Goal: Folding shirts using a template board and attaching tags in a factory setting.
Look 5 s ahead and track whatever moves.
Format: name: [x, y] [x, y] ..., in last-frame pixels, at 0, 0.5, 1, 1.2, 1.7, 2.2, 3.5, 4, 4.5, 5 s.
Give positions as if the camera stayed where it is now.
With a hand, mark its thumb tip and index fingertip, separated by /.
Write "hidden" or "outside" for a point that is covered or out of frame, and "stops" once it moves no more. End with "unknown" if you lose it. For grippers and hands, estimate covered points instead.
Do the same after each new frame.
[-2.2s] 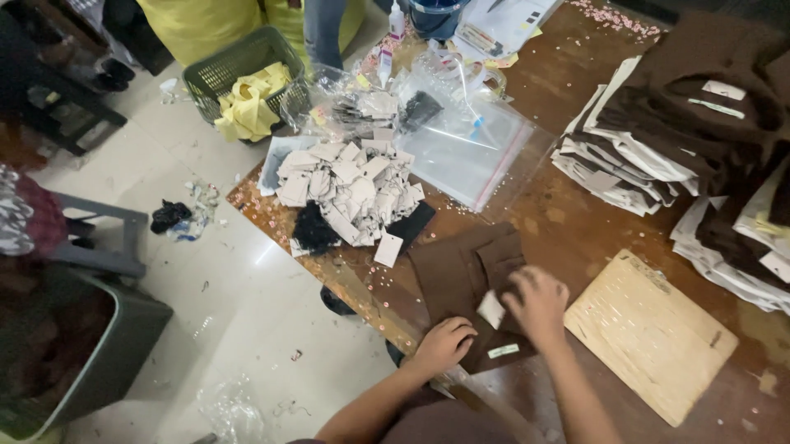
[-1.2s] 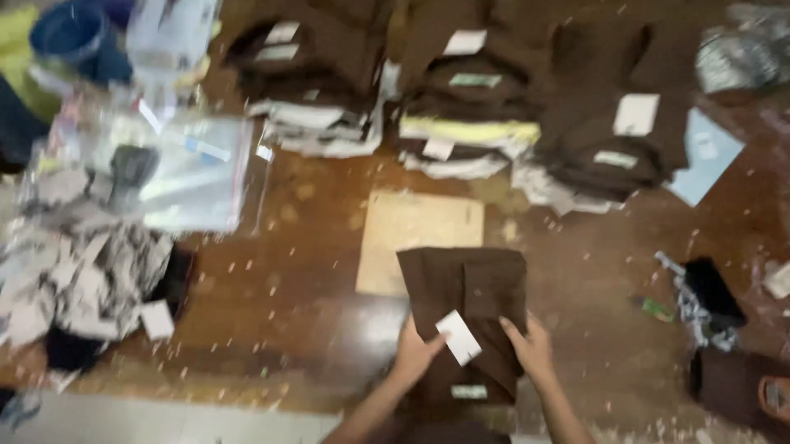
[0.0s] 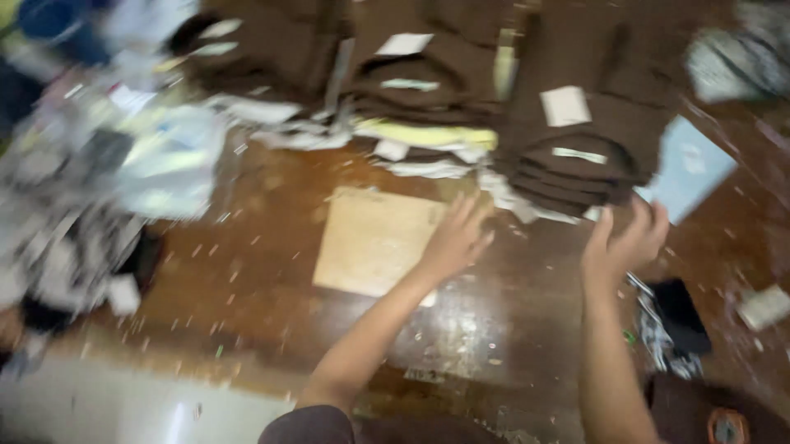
white paper hang tag: [123, 294] [123, 294] [123, 294] [123, 294] [123, 294] [123, 294] [108, 285] [130, 311] [125, 311] [105, 304]
left hand: [490, 234]/[488, 203] outside/[297, 424] outside [352, 422]/[347, 400] [414, 380]/[411, 363] [306, 350]/[301, 326] [80, 295]/[59, 274] [100, 315]/[94, 306] [86, 313]/[89, 302] [64, 312]/[64, 304]
right hand: [608, 209]/[631, 196] [340, 420]/[332, 389] [339, 437]/[322, 398] [344, 429]/[341, 401] [374, 403]/[378, 385] [315, 343]/[317, 320] [139, 283]/[142, 281] [148, 294]/[144, 289] [137, 287]/[131, 285] [70, 308]/[64, 291]

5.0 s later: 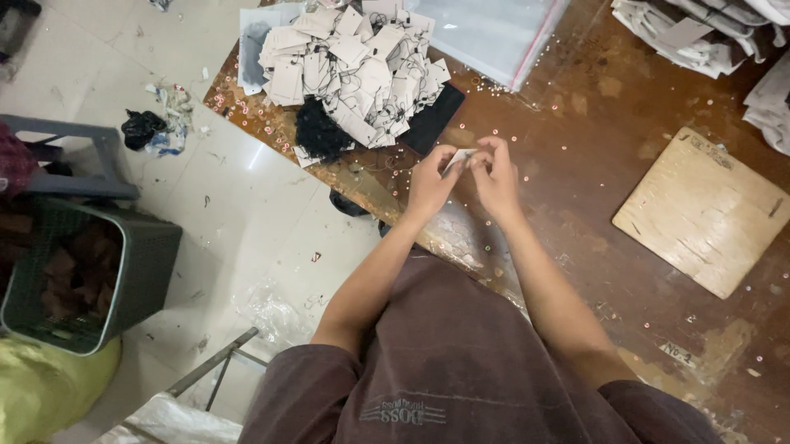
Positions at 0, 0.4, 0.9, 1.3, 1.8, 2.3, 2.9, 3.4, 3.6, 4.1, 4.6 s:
white paper hang tag: [458, 160] [452, 156] [455, 146] [449, 165] [420, 142] [430, 153] [482, 182] [494, 192] [490, 188] [479, 183] [469, 194]
left hand: [465, 161]/[458, 150] [459, 160]/[455, 148] [448, 157]/[453, 150] [444, 163]/[447, 168] [415, 143]/[415, 143] [429, 147]/[437, 144] [483, 176]/[487, 177] [497, 187]/[501, 187] [491, 182]/[496, 179] [478, 178]/[485, 174] [475, 186]/[478, 183]
right hand: [475, 159]/[480, 139] [467, 155]/[465, 134] [466, 149]/[461, 124] [474, 149]/[473, 135] [438, 134]/[439, 142] [471, 107]/[452, 124] [518, 132]/[495, 151] [536, 142]/[510, 160] [532, 138]/[510, 155] [501, 179]/[496, 174] [473, 191]/[466, 184]

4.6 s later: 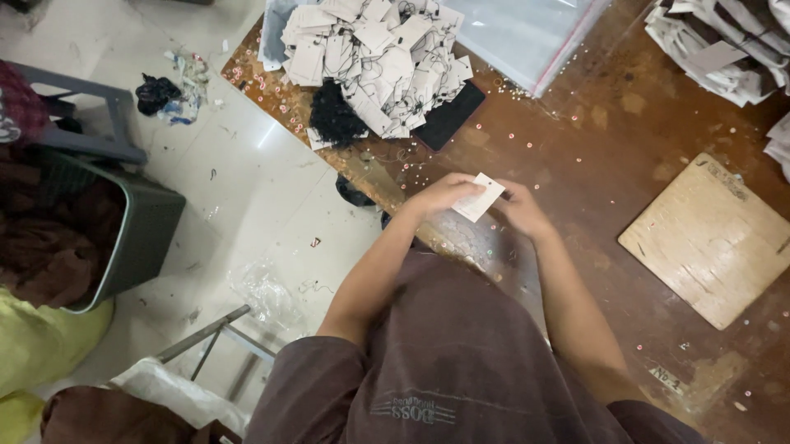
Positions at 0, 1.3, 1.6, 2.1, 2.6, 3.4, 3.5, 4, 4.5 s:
white paper hang tag: [478, 197] [470, 155] [460, 169] [405, 114] stops
white paper hang tag: hidden hidden hidden hidden hidden [365, 34] [386, 70] [459, 143] [460, 147]
left hand: [485, 190]/[488, 188] [468, 164]/[468, 155] [464, 180]/[465, 179] [398, 102]/[389, 90] [366, 56]/[358, 49] [361, 28]/[351, 28] [377, 48]/[365, 45] [456, 143]/[448, 135] [464, 158]/[459, 142]
right hand: [483, 195]/[476, 188] [479, 149]/[474, 150] [473, 167]/[473, 171] [407, 182]/[403, 177] [403, 175]/[398, 168] [425, 96]/[429, 89] [430, 97]/[436, 89] [469, 128]/[466, 127] [479, 145]/[480, 122]

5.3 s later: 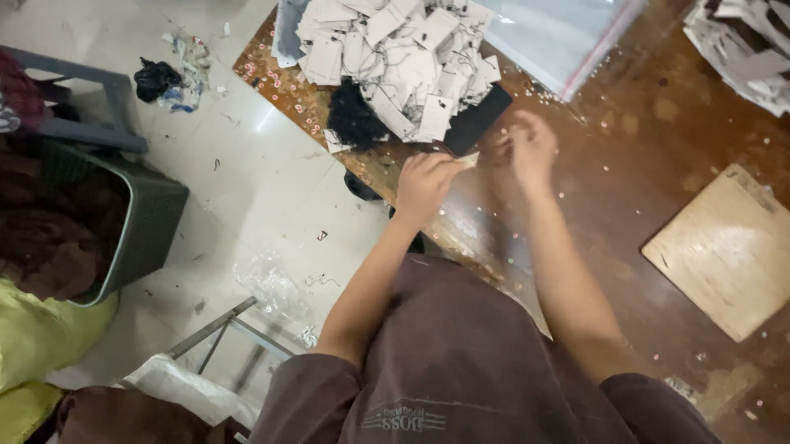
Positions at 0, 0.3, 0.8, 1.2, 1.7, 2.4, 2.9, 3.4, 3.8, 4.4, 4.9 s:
white paper hang tag: [464, 162] [422, 148] [412, 145] stops
white paper hang tag: hidden hidden [439, 49] [459, 126] [455, 125] [461, 157] [502, 209] [519, 222] [507, 208] [497, 172] [498, 173]
left hand: [459, 168]/[460, 167] [423, 146]/[414, 134] [399, 105]/[396, 90] [458, 117]/[457, 115] [456, 112]/[453, 116] [462, 146]/[460, 149] [508, 203]/[501, 201] [528, 221]/[524, 221] [507, 202]/[507, 198] [501, 177]/[499, 162] [500, 177]/[500, 166]
right hand: [516, 132]/[514, 117] [455, 80]/[462, 74] [449, 55]/[458, 54] [476, 114]/[474, 115] [525, 72]/[532, 74] [539, 116]/[532, 123] [525, 186]/[520, 191] [528, 190]/[522, 189] [597, 160]/[588, 161] [513, 175]/[505, 174] [510, 177]/[506, 181]

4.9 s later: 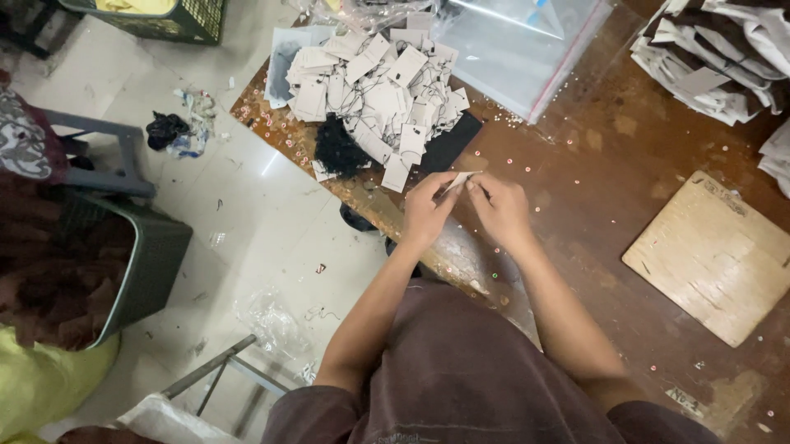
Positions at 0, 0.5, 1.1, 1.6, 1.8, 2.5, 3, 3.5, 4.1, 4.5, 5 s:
white paper hang tag: [458, 181] [446, 175] [435, 87] hidden hidden hidden hidden hidden hidden hidden hidden
bunch of white hang tags: hidden hidden hidden [367, 89] [377, 83] [436, 139] [458, 167] [475, 174] [455, 178] [386, 166] [338, 136]
left hand: [460, 184]/[460, 175] [451, 187]/[456, 185] [380, 167]/[375, 165] [365, 164]/[363, 150] [361, 163]/[361, 154] [424, 136]/[420, 134] [445, 165]/[449, 162] [445, 164]/[450, 158] [450, 188]/[441, 175] [389, 156]/[385, 148] [332, 116]/[333, 117]
right hand: [469, 184]/[466, 188] [472, 179]/[462, 181] [421, 97]/[430, 83] [372, 104]/[372, 70] [376, 92]/[384, 75] [441, 139]/[450, 126] [514, 138]/[523, 130] [488, 175]/[491, 162] [465, 175]/[469, 165] [399, 173]/[396, 149] [371, 56]/[373, 49]

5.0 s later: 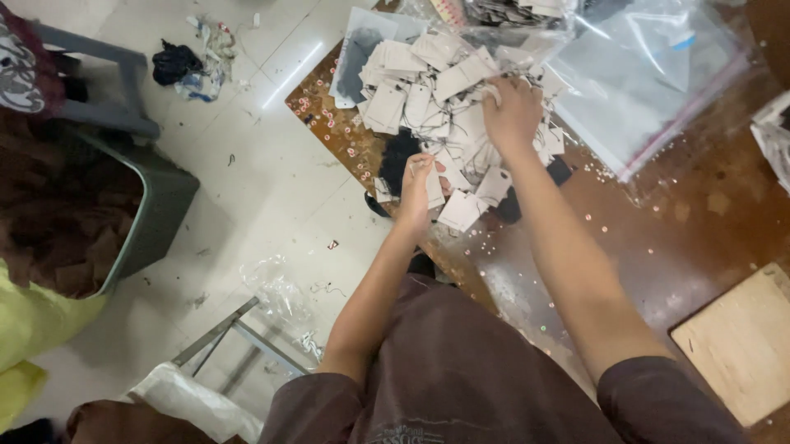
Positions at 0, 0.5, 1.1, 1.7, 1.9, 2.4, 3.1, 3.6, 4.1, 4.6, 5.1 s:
bunch of white hang tags: [432, 185] [378, 108] [373, 122] [384, 163] [475, 221] [567, 251] [544, 224] [526, 259] [501, 301] [523, 294] [509, 287]
white paper hang tag: hidden [500, 65] [526, 113] [516, 180] [507, 229] [578, 244] hidden hidden hidden hidden hidden
left hand: [430, 162]/[430, 162] [394, 119]/[367, 101] [371, 129]/[360, 120] [394, 166]/[379, 148] [485, 228]/[478, 195] [580, 239]/[589, 221] [557, 215]/[563, 202] [537, 253]/[541, 243] [513, 290]/[515, 282] [535, 289]/[543, 286] [521, 279]/[533, 267]
right hand: [489, 97]/[489, 86] [510, 74]/[512, 70] [545, 123]/[548, 120] [533, 178]/[542, 164] [520, 218]/[530, 203] [600, 236]/[610, 230] [608, 174]/[614, 164] [586, 185]/[586, 184] [593, 225]/[592, 221] [543, 279]/[540, 270] [548, 291]/[547, 289]

